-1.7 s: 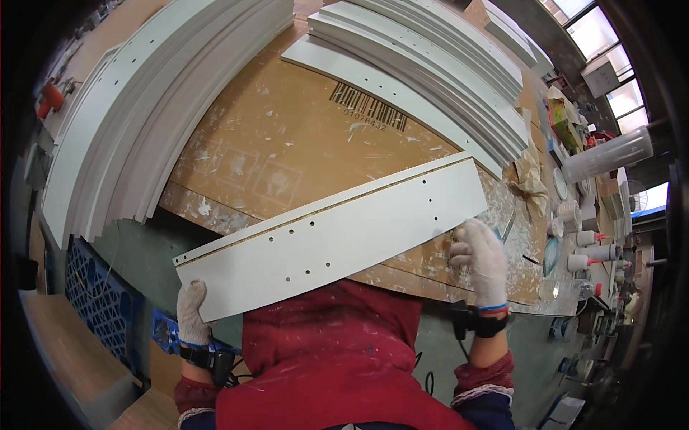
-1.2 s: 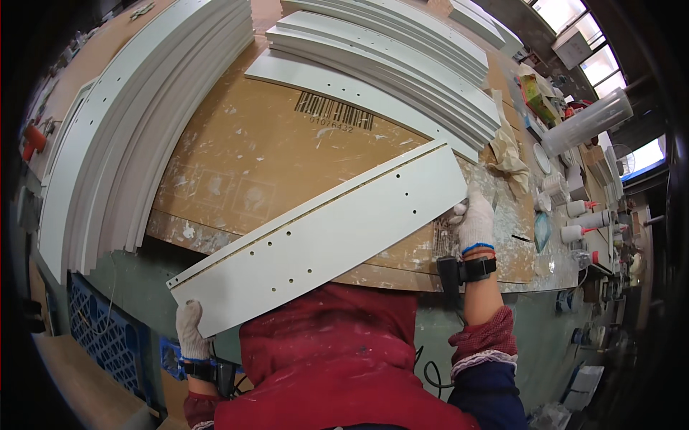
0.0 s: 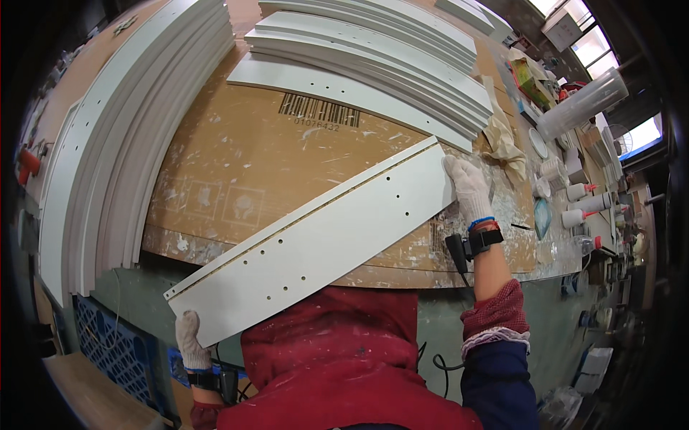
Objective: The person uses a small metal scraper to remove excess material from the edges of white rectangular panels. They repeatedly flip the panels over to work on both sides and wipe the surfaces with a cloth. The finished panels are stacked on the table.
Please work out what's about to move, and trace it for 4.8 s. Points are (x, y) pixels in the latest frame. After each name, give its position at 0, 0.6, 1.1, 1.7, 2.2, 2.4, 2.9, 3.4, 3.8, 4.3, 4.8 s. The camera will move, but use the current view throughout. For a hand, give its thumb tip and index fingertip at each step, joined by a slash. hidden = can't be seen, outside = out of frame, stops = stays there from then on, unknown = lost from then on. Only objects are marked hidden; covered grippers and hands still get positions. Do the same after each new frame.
white drilled panel: (318, 239) (320, 240) (315, 240) (320, 237) (308, 249) (306, 252) (324, 261) (309, 251) (304, 257) (314, 256) (316, 243)
small metal scraper blade: (492, 193) (492, 193) (492, 193) (492, 193) (492, 193) (492, 193) (492, 193) (492, 193) (489, 189) (489, 170) (266, 230)
small blue sanding block: hidden hidden hidden (466, 203) hidden hidden hidden (479, 212) stops
left hand: (191, 310)/(196, 301) (191, 306)/(198, 298) (189, 311)/(195, 301) (190, 307)/(198, 302) (174, 308)/(164, 294) (193, 318)/(177, 301) (207, 369)/(199, 356) (177, 343)/(191, 330) (169, 356)/(180, 342) (193, 340)/(201, 330) (193, 351)/(201, 341)
right hand: (449, 160)/(444, 170) (464, 158)/(464, 161) (395, 184)/(414, 144) (459, 213)/(480, 187) (456, 185)/(449, 184) (455, 178)/(446, 177) (487, 130)/(469, 136) (495, 202)/(499, 198) (485, 195)/(493, 201) (492, 184)/(499, 185) (305, 231)/(306, 227)

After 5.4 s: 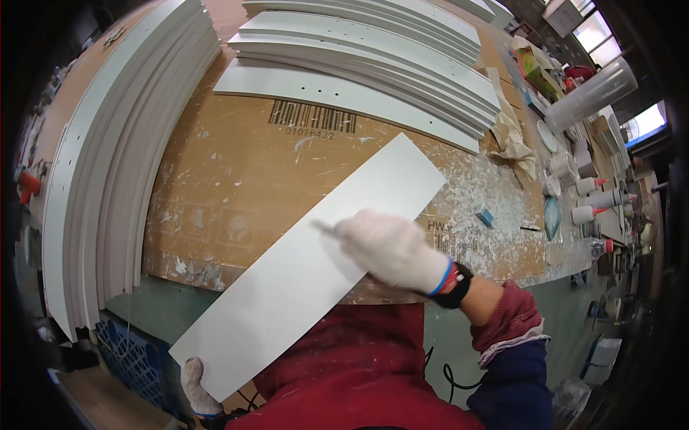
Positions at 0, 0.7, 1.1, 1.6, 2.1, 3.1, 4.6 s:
white drilled panel: (307, 263) (311, 277) (311, 262) (312, 258) (322, 249) (303, 258) (94, 134)
small metal scraper blade: (325, 228) (390, 192) (242, 412) (355, 182) (175, 360) hidden hidden
left hand: (192, 358)/(199, 350) (173, 356)/(191, 337) (165, 343)/(195, 318) (198, 352)/(212, 323) (227, 367)/(208, 322) (201, 373)/(185, 348) (55, 352)/(54, 328)
right hand: (357, 239)/(347, 229) (399, 209)/(398, 199) (268, 401)/(270, 397) (360, 201)/(369, 191) (206, 360)/(192, 352) (459, 226)/(429, 215) (226, 184)/(216, 174)

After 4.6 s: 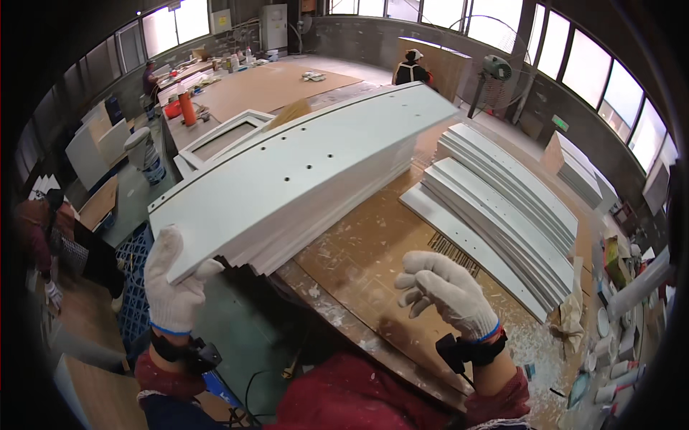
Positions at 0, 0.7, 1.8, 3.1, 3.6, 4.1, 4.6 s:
white drilled panel: (307, 156) (313, 134) stops
white drilled panel: (511, 213) (511, 213) (505, 219) (481, 261) (471, 284) (443, 305) (455, 287)
bunch of white panels: (493, 229) (493, 229) (490, 242) (478, 299) (463, 323) (455, 328) (455, 328)
small metal scraper blade: hidden (511, 358) (511, 358) (511, 358) (511, 358) (511, 358) (483, 364)
left hand: (170, 234)/(186, 224) (178, 223)/(191, 263) (444, 165)/(424, 173) (379, 245)/(367, 246) (308, 308)/(304, 308) (308, 319)/(304, 291) (329, 306)/(319, 273)
right hand: (432, 265)/(416, 257) (523, 315)/(517, 313) (569, 282)/(562, 286) (565, 281)/(561, 279) (551, 277)/(544, 279) (527, 354)/(527, 356) (479, 383)/(483, 378)

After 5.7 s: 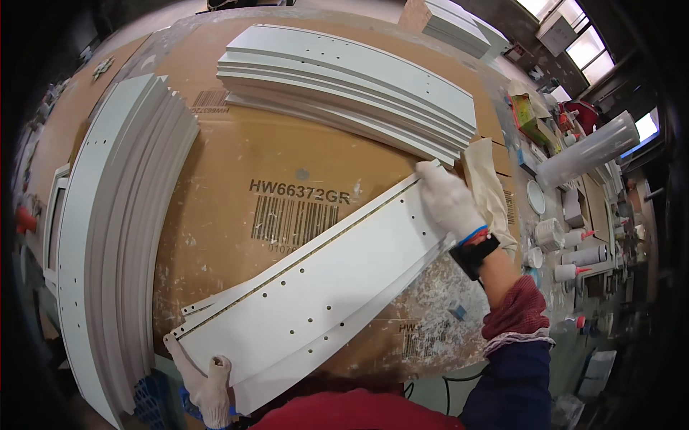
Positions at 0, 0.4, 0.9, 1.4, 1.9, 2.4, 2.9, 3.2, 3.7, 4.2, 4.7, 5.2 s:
white drilled panel: (323, 277) (324, 275) (321, 280) (291, 314) (270, 325) (272, 327) (279, 319) (260, 337) (276, 324) (276, 324) (312, 306) (338, 278)
small metal scraper blade: (418, 172) (341, 268) (492, 189) (389, 212) (167, 336) (363, 205) (266, 261) (208, 294) (194, 352) (229, 344) (322, 350) (315, 346)
left hand: (219, 360)/(174, 338) (208, 356)/(166, 331) (214, 361)/(172, 333) (243, 371)/(194, 341) (232, 377)/(198, 345) (238, 374)/(202, 343) (242, 373)/(202, 341) (238, 376)/(198, 346) (231, 378)/(196, 357) (189, 369)/(177, 350) (237, 384)/(192, 334) (233, 374)/(196, 321)
right hand: (424, 186)/(418, 179) (377, 270)/(364, 255) (494, 198)/(496, 193) (397, 223)/(396, 214) (195, 342)/(189, 329) (375, 214)/(381, 204) (213, 328)/(215, 315) (233, 303)/(234, 291) (226, 354)/(218, 342) (270, 363)/(257, 350) (340, 363)/(332, 347) (331, 360)/(322, 345)

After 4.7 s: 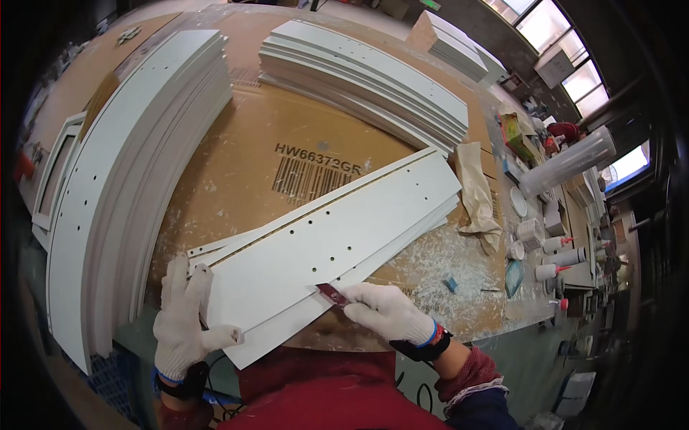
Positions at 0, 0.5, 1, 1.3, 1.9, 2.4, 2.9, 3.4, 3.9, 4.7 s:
white drilled panel: (334, 236) (353, 222) (377, 215) (386, 245) (355, 259) (353, 244) (351, 249) (351, 249) (347, 251) (324, 273)
small metal scraper blade: (332, 293) (319, 295) (331, 301) (402, 305) (408, 265) (307, 291) (479, 206) (475, 207) (471, 206) (417, 178)
left hand: (236, 333)/(197, 273) (233, 322)/(202, 262) (205, 323)/(188, 294) (200, 338)/(202, 315) (189, 351)/(165, 325) (187, 320)/(190, 315) (184, 322)/(187, 319) (187, 326)/(187, 321) (182, 330)/(183, 325) (172, 340)/(167, 332)
right hand: (346, 312)/(338, 298) (336, 312)/(326, 299) (353, 315)/(340, 304) (417, 314)/(409, 307) (414, 278)/(410, 275) (336, 306)/(331, 298) (474, 211)/(477, 211) (475, 215)/(479, 213) (463, 210)/(465, 210) (418, 191)/(422, 189)

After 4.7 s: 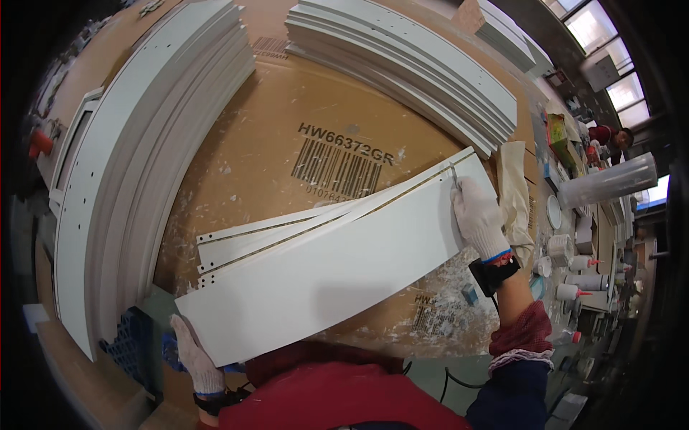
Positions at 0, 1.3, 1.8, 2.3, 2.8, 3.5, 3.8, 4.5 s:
white drilled panel: (339, 271) (290, 293) (312, 281) (274, 304) (284, 295) (351, 255) (348, 252) (363, 241)
small metal scraper blade: (454, 176) (263, 341) (235, 366) (241, 358) (247, 349) (524, 217) (374, 229) (518, 212)
left hand: (179, 322)/(175, 312) (175, 315)/(217, 305) (180, 318)/(206, 307) (191, 294)/(208, 301) (194, 304)/(209, 305) (190, 323)/(178, 296) (205, 330)/(197, 315) (206, 352)/(196, 332)
right hand: (454, 192)/(458, 190) (285, 359)/(278, 347) (267, 363)/(258, 360) (252, 359)/(237, 355) (276, 360)/(257, 351) (520, 225)/(522, 224) (395, 249)/(396, 240) (516, 222)/(509, 223)

